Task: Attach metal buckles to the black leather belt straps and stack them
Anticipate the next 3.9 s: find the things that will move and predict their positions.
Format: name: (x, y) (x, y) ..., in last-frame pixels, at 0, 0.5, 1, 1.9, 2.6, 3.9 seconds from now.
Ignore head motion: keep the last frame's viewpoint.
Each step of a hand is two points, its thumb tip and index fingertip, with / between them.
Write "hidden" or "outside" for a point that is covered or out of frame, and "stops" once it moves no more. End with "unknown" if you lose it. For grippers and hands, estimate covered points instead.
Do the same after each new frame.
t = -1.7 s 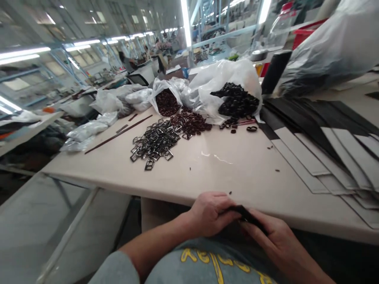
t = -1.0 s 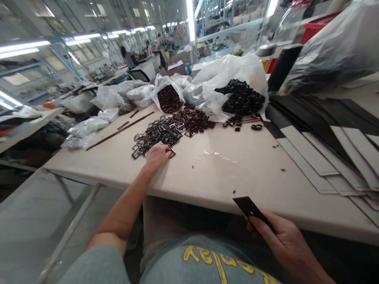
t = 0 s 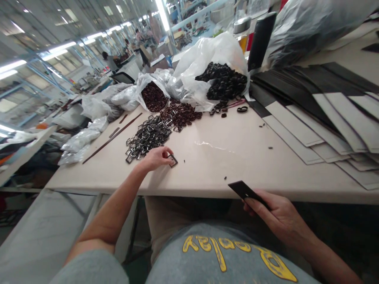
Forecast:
black leather belt strap: (246, 193) (247, 187) (229, 182) (244, 187) (241, 186) (235, 170)
metal buckle: (172, 160) (186, 168) (223, 174) (234, 174) (242, 181) (245, 175)
left hand: (172, 163)/(172, 158) (183, 163)/(181, 162) (218, 167)/(214, 167) (229, 175)/(225, 168) (240, 184)/(234, 177) (244, 176)/(243, 175)
right hand: (246, 198)/(245, 207) (252, 195)/(244, 198) (236, 192)/(229, 194) (243, 191)/(237, 193) (240, 193)/(242, 202) (241, 190)/(240, 200)

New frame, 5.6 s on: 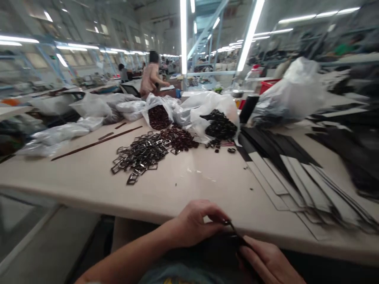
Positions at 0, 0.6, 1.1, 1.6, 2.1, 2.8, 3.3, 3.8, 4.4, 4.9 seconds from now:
black leather belt strap: (232, 235) (279, 185) (289, 183) (295, 185) (276, 182) (272, 174) (275, 177) (271, 173) (273, 170) (268, 172)
metal buckle: (229, 226) (256, 221) (282, 216) (286, 214) (271, 213) (271, 215) (268, 214) (264, 209) (261, 207) (260, 209)
black keeper loop: (232, 150) (232, 150) (232, 150) (232, 150) (232, 150) (236, 149) (257, 180) (265, 190) (264, 192) (266, 197)
left hand: (228, 229)/(232, 223) (266, 217)/(262, 221) (301, 229)/(286, 229) (253, 205)/(250, 199) (193, 154)/(190, 155) (237, 153)/(238, 154) (262, 186)/(254, 183) (271, 198)/(266, 188) (269, 197)/(277, 196) (269, 198)/(267, 198)
right hand: (243, 246)/(250, 270) (296, 227)/(294, 228) (286, 215)/(265, 203) (288, 201)/(273, 200) (275, 199)/(266, 200) (270, 199)/(260, 202) (271, 198)/(262, 201) (264, 198)/(259, 203) (263, 199)/(258, 203) (259, 199)/(256, 206)

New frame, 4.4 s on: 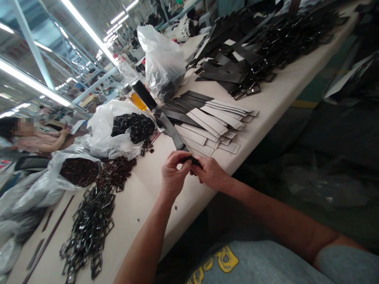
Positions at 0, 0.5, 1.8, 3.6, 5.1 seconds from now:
black leather belt strap: (176, 139) (174, 144) (179, 151) (221, 60) (202, 81)
metal buckle: (194, 171) (194, 174) (201, 176) (252, 88) hidden
black keeper loop: (186, 159) (188, 163) (193, 164) hidden hidden
left hand: (190, 161)/(192, 156) (188, 164)/(189, 163) (170, 148)/(183, 154) unknown
right hand: (189, 165)/(191, 170) (187, 169)/(192, 173) (194, 167)/(197, 173) (240, 52)/(247, 67) (197, 116)/(202, 113)

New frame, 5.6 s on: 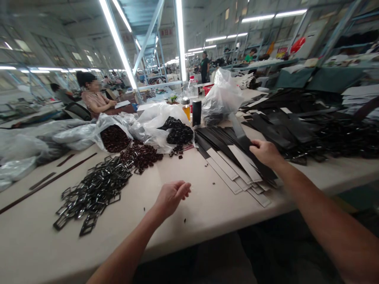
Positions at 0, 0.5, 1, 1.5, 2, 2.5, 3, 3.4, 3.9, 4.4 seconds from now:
black leather belt strap: (249, 150) (217, 190) (204, 196) (207, 196) (216, 202) (221, 193) (221, 194) (205, 193) (192, 201) (192, 211)
black keeper loop: hidden hidden hidden hidden hidden hidden (174, 154) (185, 191) (177, 198) (178, 207)
left hand: (190, 182)/(190, 193) (192, 155)/(205, 155) (190, 181)/(206, 177) (200, 187)/(200, 174) (210, 199)/(213, 197) (177, 158)/(176, 162) (175, 157)/(173, 158) (188, 193)/(186, 186) (176, 195)/(180, 195) (182, 195)/(187, 197)
right hand: (250, 147)/(246, 144) (249, 214)/(239, 209) (205, 206)/(206, 190) (205, 199)/(206, 198) (209, 199)/(211, 203) (222, 196)/(223, 197) (222, 196)/(222, 197) (207, 196)/(208, 197) (194, 204)/(195, 205) (195, 216)/(195, 218)

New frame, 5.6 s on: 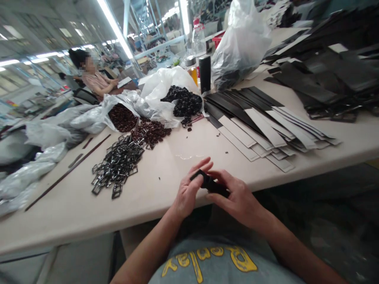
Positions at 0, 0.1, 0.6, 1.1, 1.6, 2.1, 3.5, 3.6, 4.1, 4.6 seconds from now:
black leather belt strap: (210, 184) (211, 185) (208, 179) (211, 170) (212, 172) stops
metal buckle: hidden hidden hidden hidden hidden hidden (147, 147) (146, 147) (135, 170) (138, 186)
left hand: (201, 175)/(212, 165) (208, 182)/(216, 168) (188, 164)/(198, 164) (148, 156)/(149, 156) (145, 155)/(145, 152) (147, 154)/(149, 148) (147, 152)/(148, 153) (145, 150)/(147, 151) (134, 166)/(136, 168) (128, 189)/(130, 186)
right hand: (207, 190)/(204, 178) (208, 194)/(201, 180) (212, 182)/(215, 194) (213, 175)/(216, 184) (214, 178)/(217, 186) stops

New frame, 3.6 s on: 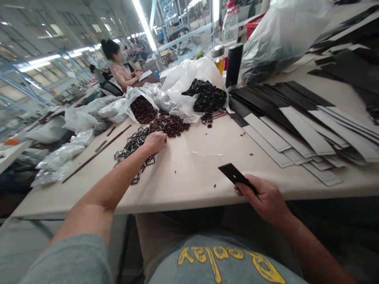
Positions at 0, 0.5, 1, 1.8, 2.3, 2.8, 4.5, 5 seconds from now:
black leather belt strap: (235, 176) (238, 176) (238, 175) (232, 176) (205, 198) (204, 192) (203, 194) (213, 187)
metal buckle: (165, 140) (155, 161) (156, 176) (162, 169) (182, 173) (187, 178) (211, 199) hidden
left hand: (165, 143)/(166, 144) (154, 157)/(155, 159) (147, 177)/(149, 175) (159, 164)/(157, 165) (177, 166)/(174, 165) (186, 175)/(183, 177) (207, 197)/(204, 195) (212, 193)/(215, 180)
right hand: (239, 183)/(240, 190) (238, 183)/(239, 189) (238, 182)/(238, 188) (235, 184)/(235, 192) (212, 204)/(217, 215) (212, 198)/(213, 209) (213, 203)/(210, 212) unknown

